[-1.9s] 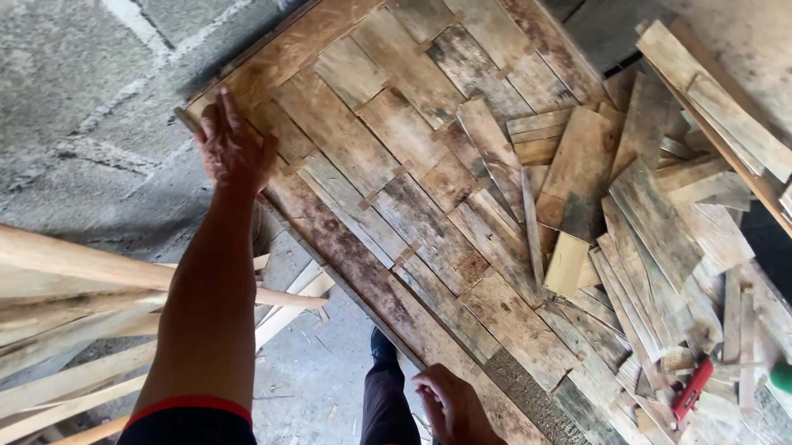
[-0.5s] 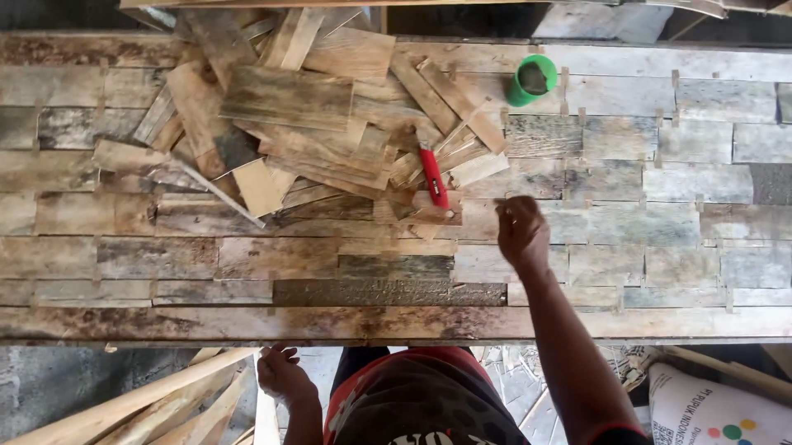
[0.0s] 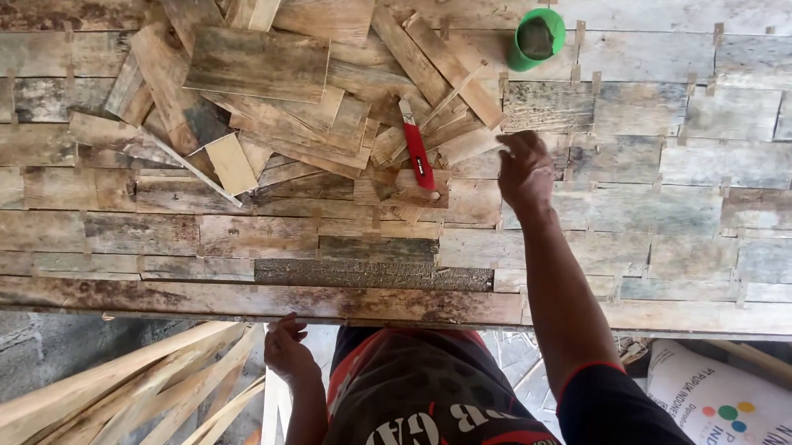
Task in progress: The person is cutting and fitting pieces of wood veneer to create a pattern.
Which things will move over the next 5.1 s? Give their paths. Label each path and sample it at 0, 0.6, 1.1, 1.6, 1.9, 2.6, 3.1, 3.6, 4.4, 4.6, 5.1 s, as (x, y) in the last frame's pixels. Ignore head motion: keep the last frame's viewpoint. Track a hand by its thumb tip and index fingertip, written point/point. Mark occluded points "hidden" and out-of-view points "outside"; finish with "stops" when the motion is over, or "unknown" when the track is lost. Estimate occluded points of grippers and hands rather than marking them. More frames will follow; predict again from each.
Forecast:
small piece of brown paper tape: hidden (531, 215) (521, 198) (545, 152) (554, 117) (540, 67) (539, 68) (557, 63) (500, 81) (486, 86) (449, 98)
left hand: (270, 325)/(294, 321) (308, 287)/(316, 287) (457, 213)/(463, 219) (525, 144)/(522, 140) (539, 115)/(528, 85) (528, 61)/(514, 37) (538, 60)/(491, 57) (546, 48)/(524, 38) (532, 52)/(522, 32) (532, 54)/(524, 28) (441, 100)/(416, 84)
right hand: (502, 153)/(498, 141) (520, 210)/(531, 207) (520, 196)/(525, 195) (560, 150)/(568, 147) (565, 116)/(578, 89) (553, 69)/(573, 51) (552, 68)/(573, 53) (567, 65)/(591, 52) (560, 97)/(548, 53) (548, 99)/(544, 53) (461, 96)/(464, 94)

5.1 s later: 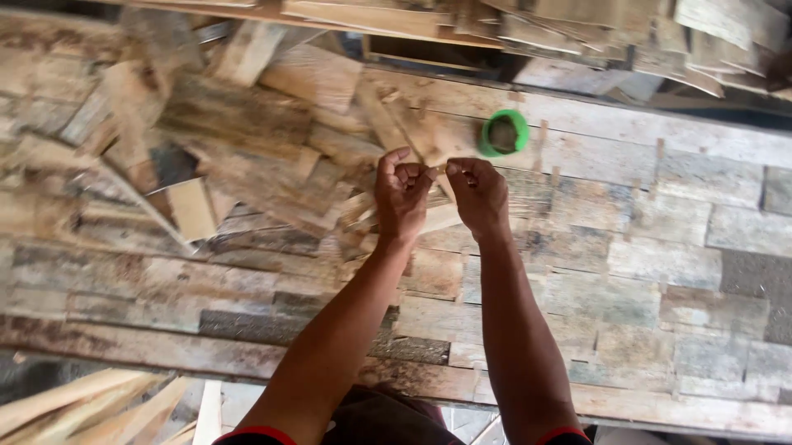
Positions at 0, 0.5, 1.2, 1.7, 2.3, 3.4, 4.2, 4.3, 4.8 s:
small piece of brown paper tape: (439, 168) (193, 234) outside outside outside outside outside stops
left hand: (432, 170)/(410, 151) (171, 260)/(160, 253) outside outside outside outside outside outside outside
right hand: (450, 168)/(453, 166) (192, 220)/(205, 218) outside outside outside outside outside outside outside

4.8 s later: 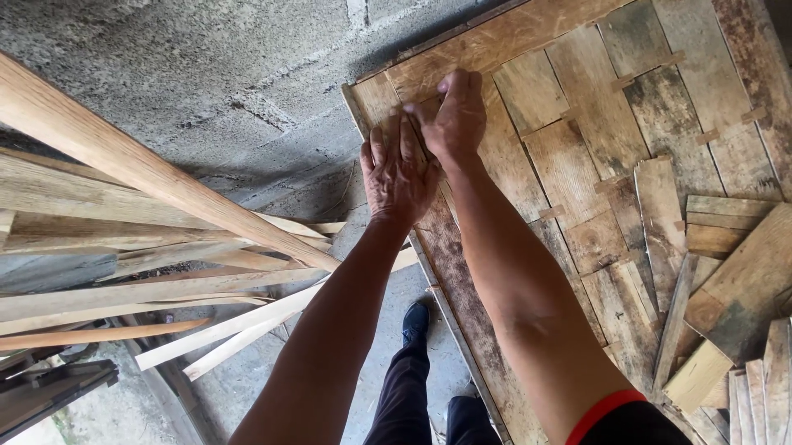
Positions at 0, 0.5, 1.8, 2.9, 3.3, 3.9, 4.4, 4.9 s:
left hand: (436, 160)/(401, 113) (436, 160)/(403, 121) (372, 412)/(352, 406) outside outside outside outside outside
right hand: (404, 104)/(447, 80) (451, 87)/(452, 86) outside outside outside outside outside outside

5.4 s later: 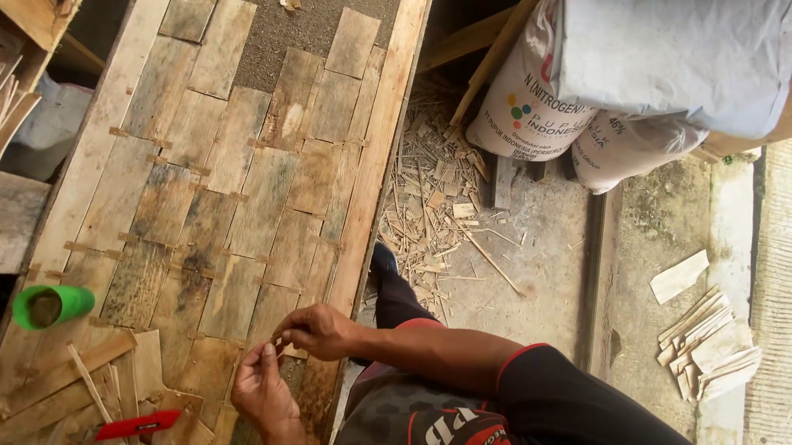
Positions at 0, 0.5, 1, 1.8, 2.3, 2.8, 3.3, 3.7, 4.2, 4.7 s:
small piece of brown paper tape: (278, 345) (229, 397) (202, 416) (70, 332) (39, 323) (53, 316) (49, 329) (36, 339) (46, 342) (26, 373)
left hand: (266, 346)/(266, 342) (224, 399)/(223, 397) (193, 425)/(191, 420) outside/(65, 429) (1, 391)/(37, 368) (23, 337)/(44, 349) (16, 354)/(50, 360) outside outside outside
right hand: (286, 334)/(279, 336) (235, 393)/(222, 368) (212, 402)/(199, 393) (29, 362)/(28, 346) outside outside outside outside outside (32, 368)/outside

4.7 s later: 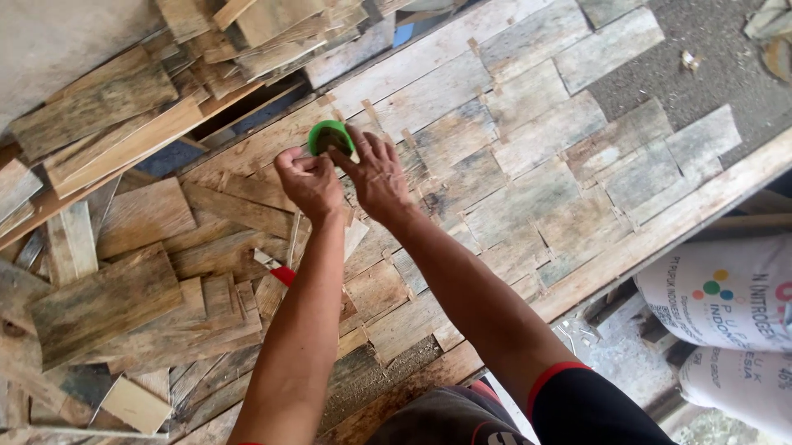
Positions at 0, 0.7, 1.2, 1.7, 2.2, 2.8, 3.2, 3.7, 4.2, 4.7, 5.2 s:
small piece of brown paper tape: (314, 161) (338, 269) (356, 351) (287, 425) outside outside outside outside outside outside outside
left hand: (326, 154)/(302, 151) (334, 263)/(314, 256) (353, 350)/(333, 345) (292, 420)/(273, 420) outside outside outside outside outside outside outside
right hand: (358, 168)/(328, 151) (350, 231)/(349, 223) (364, 347)/(359, 338) (285, 416)/(278, 405) outside outside outside outside outside outside outside

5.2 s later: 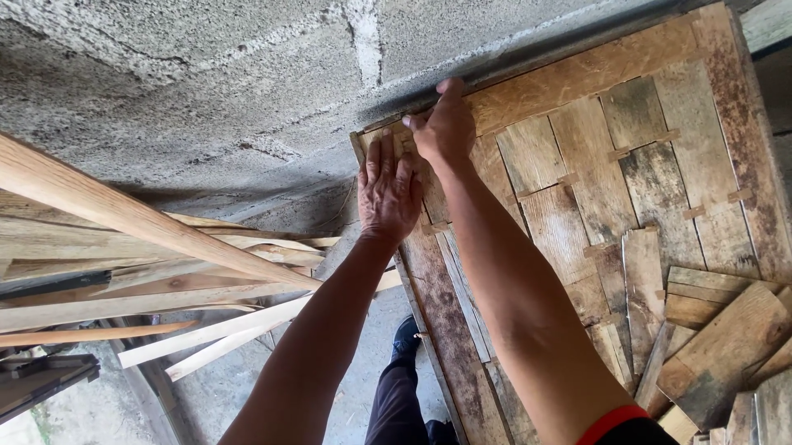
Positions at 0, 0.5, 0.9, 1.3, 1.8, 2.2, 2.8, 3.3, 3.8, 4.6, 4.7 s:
left hand: (417, 173)/(408, 150) (418, 175)/(408, 149) (412, 176)/(416, 150) (392, 166)/(382, 139) (461, 357)/(466, 333) (476, 406)/(493, 385) (480, 402)/(497, 384) (469, 344)/(482, 326) (477, 363)/(491, 337) (486, 313)/(483, 263) (484, 309)/(484, 261)
right hand: (407, 113)/(446, 87) (417, 111)/(451, 92) (456, 183)/(474, 159) outside/(428, 434) outside outside outside outside outside (531, 426)/(538, 420) (531, 425)/(541, 421)

